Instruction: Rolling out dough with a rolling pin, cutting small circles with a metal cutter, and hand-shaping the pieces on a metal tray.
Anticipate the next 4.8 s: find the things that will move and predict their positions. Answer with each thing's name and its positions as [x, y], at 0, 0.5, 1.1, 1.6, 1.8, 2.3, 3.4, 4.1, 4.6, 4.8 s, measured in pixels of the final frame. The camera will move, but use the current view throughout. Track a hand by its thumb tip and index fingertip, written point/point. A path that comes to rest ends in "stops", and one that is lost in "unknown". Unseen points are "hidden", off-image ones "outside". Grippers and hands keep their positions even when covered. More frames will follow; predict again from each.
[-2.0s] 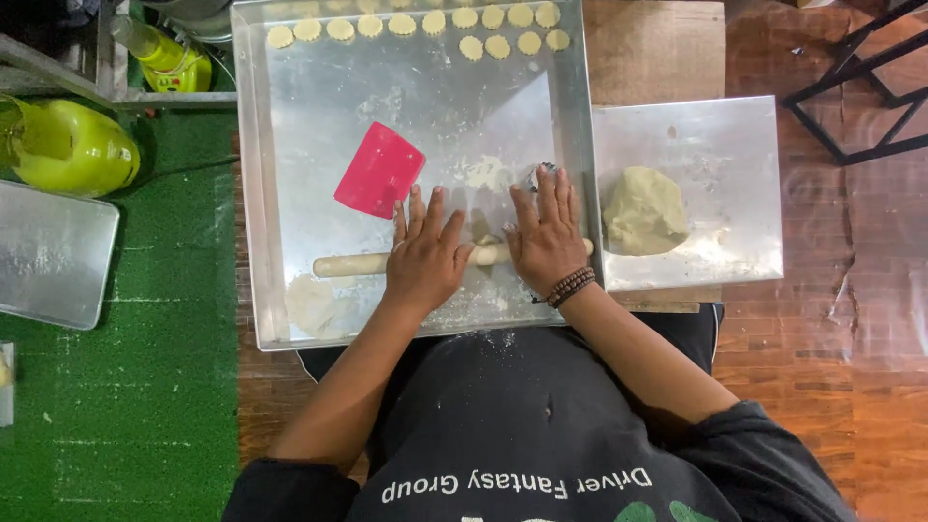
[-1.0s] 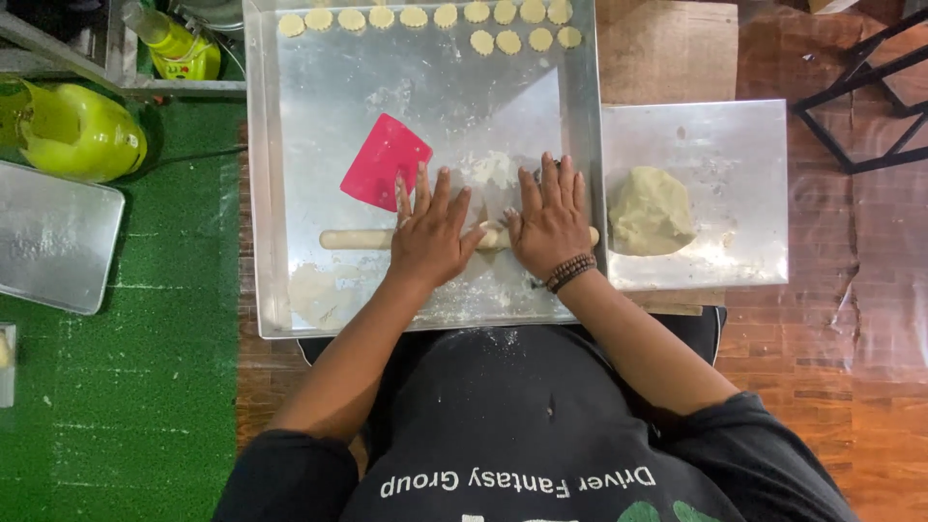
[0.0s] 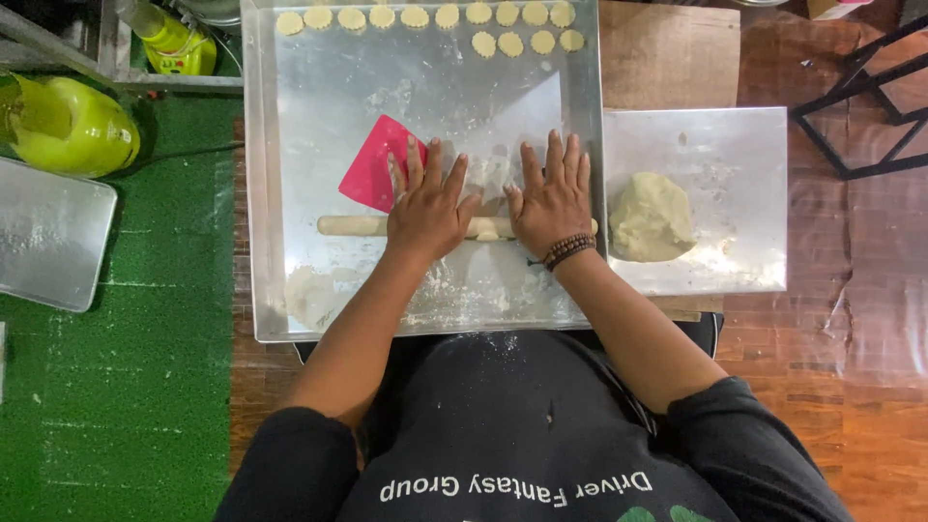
wooden rolling pin: [457, 228] [457, 229] [457, 266] [457, 232] [458, 219] [456, 230] [454, 231] [454, 216] [453, 233] [454, 238]
left hand: [476, 194]/[464, 157] [480, 204]/[465, 167] [483, 281]/[468, 233] [478, 210]/[464, 167] [478, 177]/[462, 140] [484, 206]/[465, 167] [470, 203]/[457, 164] [469, 177]/[451, 143] [472, 215]/[455, 180] [471, 224]/[455, 188]
right hand: [506, 186]/[525, 146] [506, 199]/[524, 161] [510, 270]/[521, 228] [506, 199]/[525, 157] [508, 169]/[527, 129] [506, 190]/[523, 153] [502, 200]/[517, 157] [511, 173]/[523, 133] [507, 212]/[523, 173] [507, 220]/[522, 181]

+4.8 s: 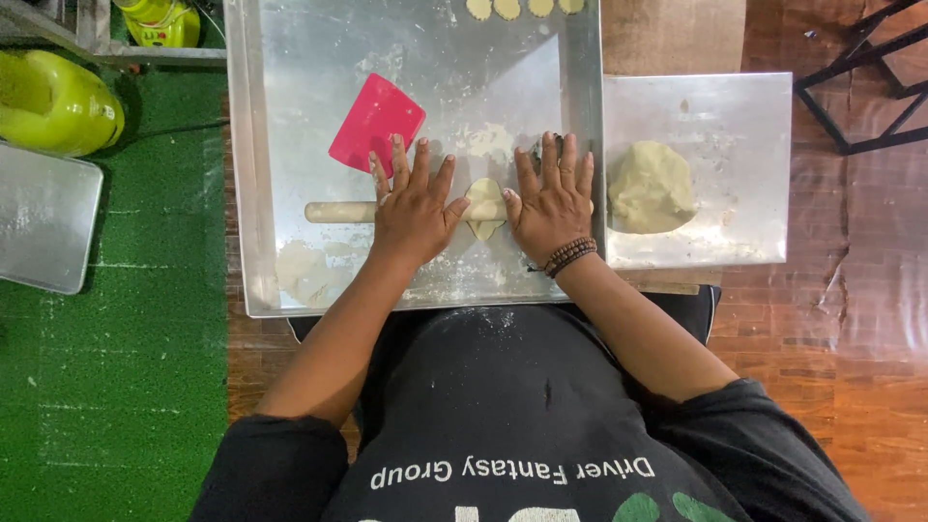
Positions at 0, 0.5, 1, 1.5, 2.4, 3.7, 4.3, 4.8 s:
wooden rolling pin: [450, 212] [449, 223] [450, 250] [452, 270] stops
round fluted metal cutter: [548, 148] [548, 148] [548, 148] [542, 153] [490, 207] stops
left hand: [467, 195]/[450, 158] [473, 233]/[456, 191] [470, 278]/[455, 239] [462, 277]/[454, 264] [457, 262]/[451, 250] [464, 207]/[469, 213] [428, 223]/[423, 214] [427, 253]/[417, 247]
right hand: [505, 191]/[520, 152] [504, 229]/[522, 182] [530, 252]/[523, 224] [536, 169]/[538, 138] [487, 227]/[491, 187] [491, 220]/[492, 197] [482, 227]/[491, 188] [480, 223]/[492, 193]

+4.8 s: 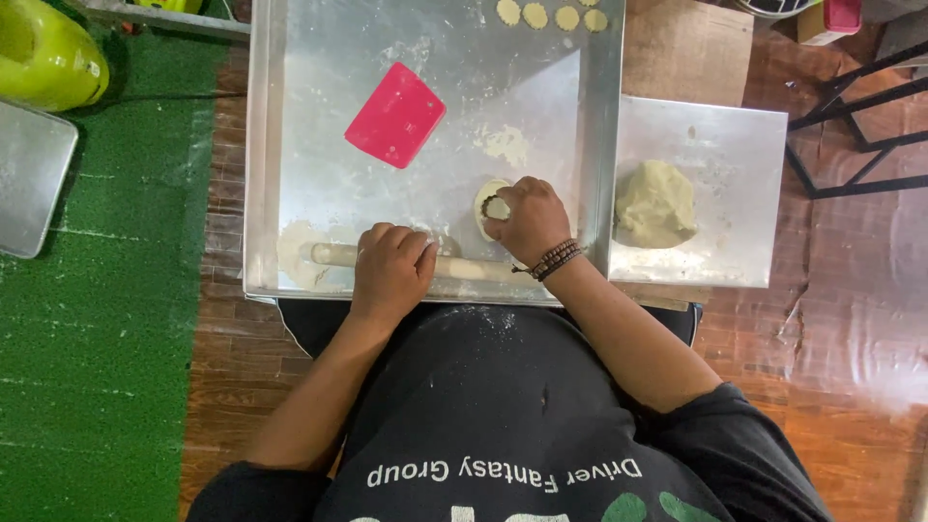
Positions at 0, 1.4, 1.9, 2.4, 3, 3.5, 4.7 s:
round fluted metal cutter: [497, 207] [550, 170] [546, 171] [546, 171] [546, 171] [546, 171] [487, 223]
small piece of dough: [492, 206] [492, 206] [493, 223] [505, 238] [509, 247] [499, 226] [483, 222]
left hand: [436, 246]/[425, 239] [435, 246]/[425, 243] [435, 247]/[426, 244] [469, 255]/[472, 229] [492, 236]/[500, 234] [484, 216]/[486, 215] [463, 231]/[466, 219]
right hand: [487, 223]/[501, 195] [503, 193]/[499, 183] [519, 215]/[519, 217] [531, 235]/[520, 231] [520, 245]/[523, 203] [503, 230]/[511, 189] [490, 243]/[490, 202]

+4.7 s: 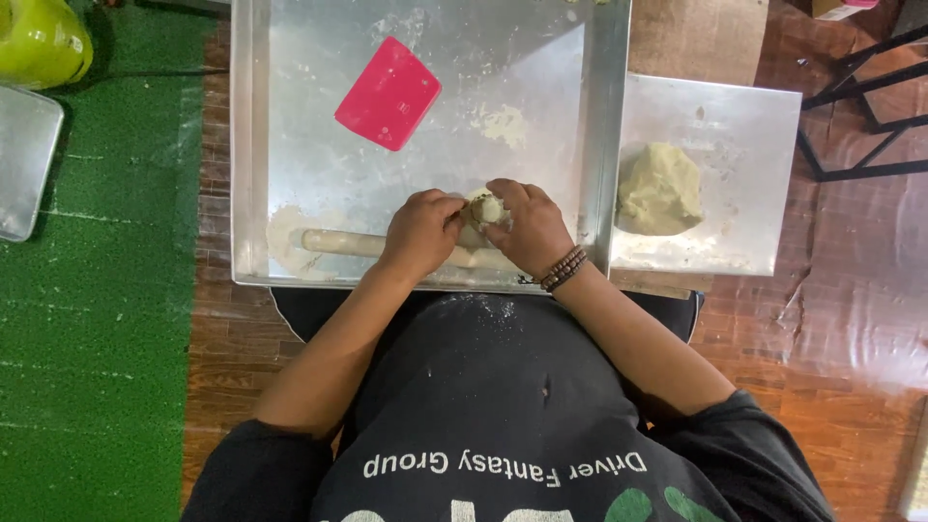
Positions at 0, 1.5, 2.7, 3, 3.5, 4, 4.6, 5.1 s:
round fluted metal cutter: [487, 209] [487, 210] [486, 207] [477, 209] [477, 210] [484, 207] [523, 188] [549, 166]
left hand: [462, 217]/[465, 204] [469, 218]/[475, 199] [459, 211]/[462, 199] [451, 215]/[454, 207] [456, 222]/[451, 220] [460, 210]/[460, 208] [462, 205]/[468, 200] [479, 205]/[481, 200]
right hand: [490, 229]/[490, 185] [500, 225]/[496, 188] [502, 224]/[497, 186] [481, 223]/[486, 194] [488, 219]/[485, 198] [487, 227]/[485, 197] [508, 201]/[518, 176] [517, 194]/[506, 172]

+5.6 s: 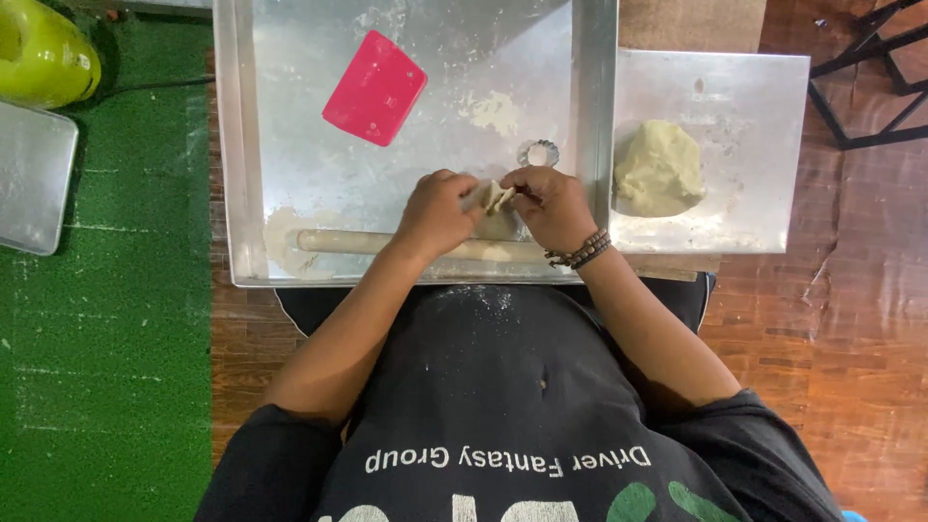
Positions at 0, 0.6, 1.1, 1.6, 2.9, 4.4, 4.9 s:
small piece of dough: [496, 197] [501, 191] [511, 193] [531, 214] [689, 193] [734, 212] hidden
left hand: [477, 212]/[475, 188] [477, 190]/[484, 183] [497, 207]/[510, 195] [540, 199]/[529, 195] [557, 203]/[554, 189] [662, 193]/[678, 178] [601, 134]/[596, 161]
right hand: [518, 195]/[506, 185] [522, 188]/[515, 177] [510, 210]/[502, 182] [530, 213]/[511, 190] [692, 203]/[696, 174] [737, 213]/[754, 196] [557, 197]/[552, 193]

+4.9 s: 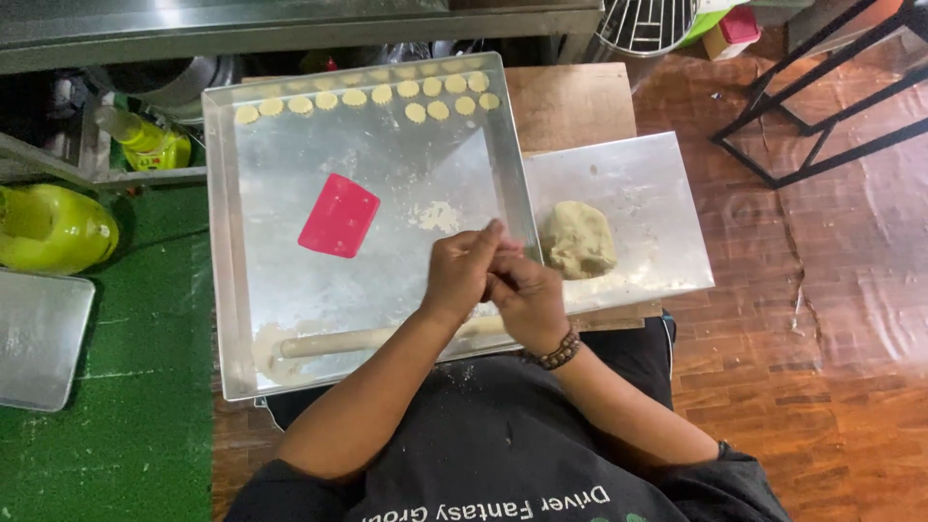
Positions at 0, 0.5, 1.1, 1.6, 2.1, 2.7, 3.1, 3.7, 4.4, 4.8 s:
left hand: [500, 222]/[508, 242] [425, 231]/[463, 268] [483, 312]/[493, 222] [478, 322]/[471, 202] [508, 385]/[498, 245] [468, 353]/[451, 215] [457, 342]/[436, 202] [448, 347]/[435, 211] [445, 332]/[433, 198] [489, 358]/[460, 219]
right hand: [482, 274]/[476, 272] [484, 252]/[462, 230] [526, 234]/[475, 197] [459, 307]/[458, 260] [464, 313]/[443, 290] [460, 319]/[462, 216] [492, 257]/[453, 203] [436, 330]/[446, 262] [441, 309]/[435, 271] [456, 281]/[442, 244]

